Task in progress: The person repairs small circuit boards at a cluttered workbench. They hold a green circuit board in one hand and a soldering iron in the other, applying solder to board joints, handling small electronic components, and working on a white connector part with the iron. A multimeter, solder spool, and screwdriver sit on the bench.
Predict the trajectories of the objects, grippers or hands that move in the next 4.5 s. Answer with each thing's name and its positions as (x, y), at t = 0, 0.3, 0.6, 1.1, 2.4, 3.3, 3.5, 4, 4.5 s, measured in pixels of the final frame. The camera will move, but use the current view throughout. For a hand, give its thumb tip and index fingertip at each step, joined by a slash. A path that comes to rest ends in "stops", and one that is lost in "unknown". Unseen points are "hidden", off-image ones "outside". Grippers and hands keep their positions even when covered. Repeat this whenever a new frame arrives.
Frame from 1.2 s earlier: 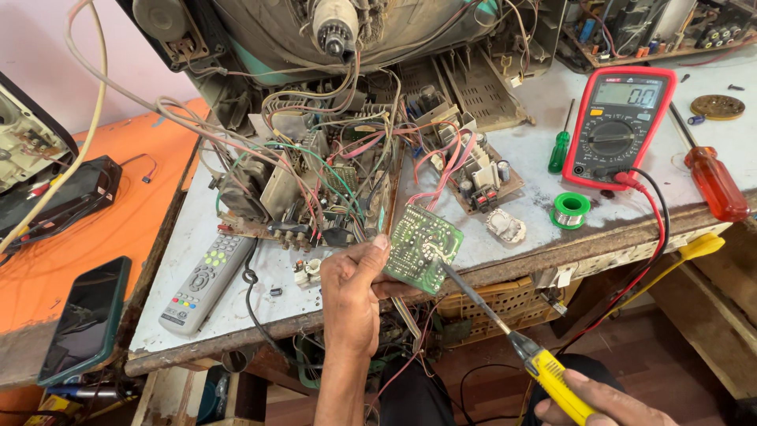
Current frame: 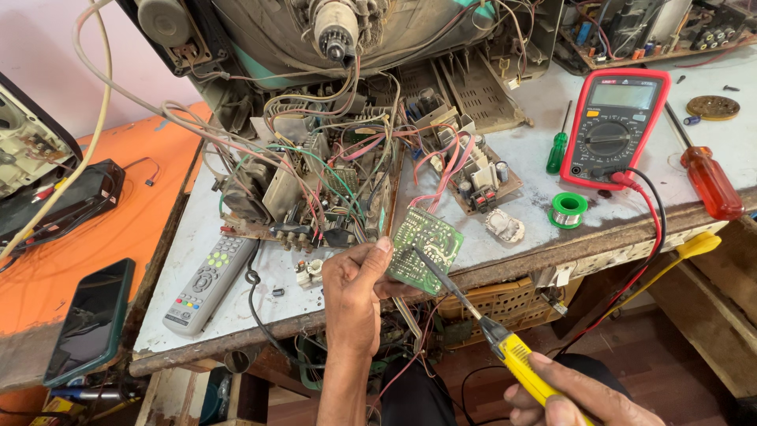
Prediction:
yellow soldering iron: (512, 349) (511, 347) (514, 346) (514, 347) (473, 367) (500, 352) (513, 368) (492, 350) (506, 341)
right hand: (559, 396)/(543, 360) (559, 395)/(543, 360) (557, 393)/(541, 357) (560, 398)/(546, 366) (483, 406)/(478, 388) (509, 395)/(513, 376) (515, 396)/(522, 373) (523, 391)/(513, 353) (553, 379)/(531, 345)

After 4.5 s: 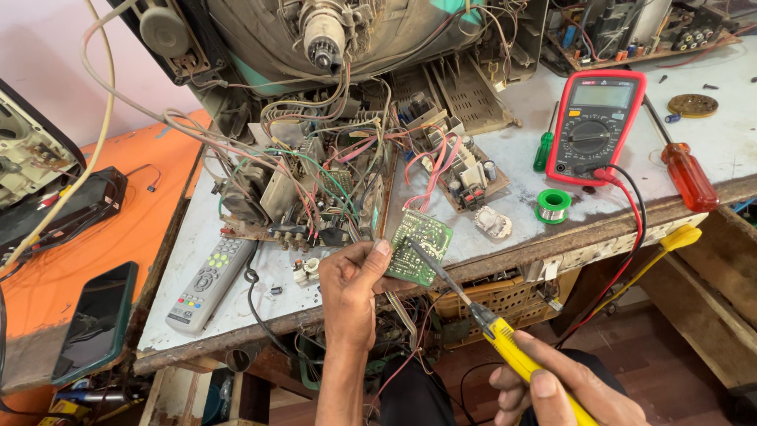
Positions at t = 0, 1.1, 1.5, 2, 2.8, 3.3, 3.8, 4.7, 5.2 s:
small green circuit board: (418, 247) (418, 246) (418, 247) (418, 247) (412, 250) (403, 252) (403, 252) (416, 246) (418, 245)
yellow soldering iron: (498, 333) (477, 346) (476, 347) (472, 349) (633, 347) outside outside (524, 306) (521, 307)
left hand: (383, 244)/(399, 251) (384, 245)/(400, 250) (383, 245)/(400, 249) (383, 245)/(399, 251) (374, 249)/(382, 249) (368, 254)/(379, 251) (368, 251)/(380, 249) (385, 243)/(400, 245) (384, 242)/(401, 246)
right hand: (543, 368)/(522, 336) (491, 381)/(492, 355) (491, 384)/(489, 360) (485, 381)/(483, 359) (653, 361)/(629, 361) outside outside (576, 322)/(553, 299) (571, 318)/(545, 295)

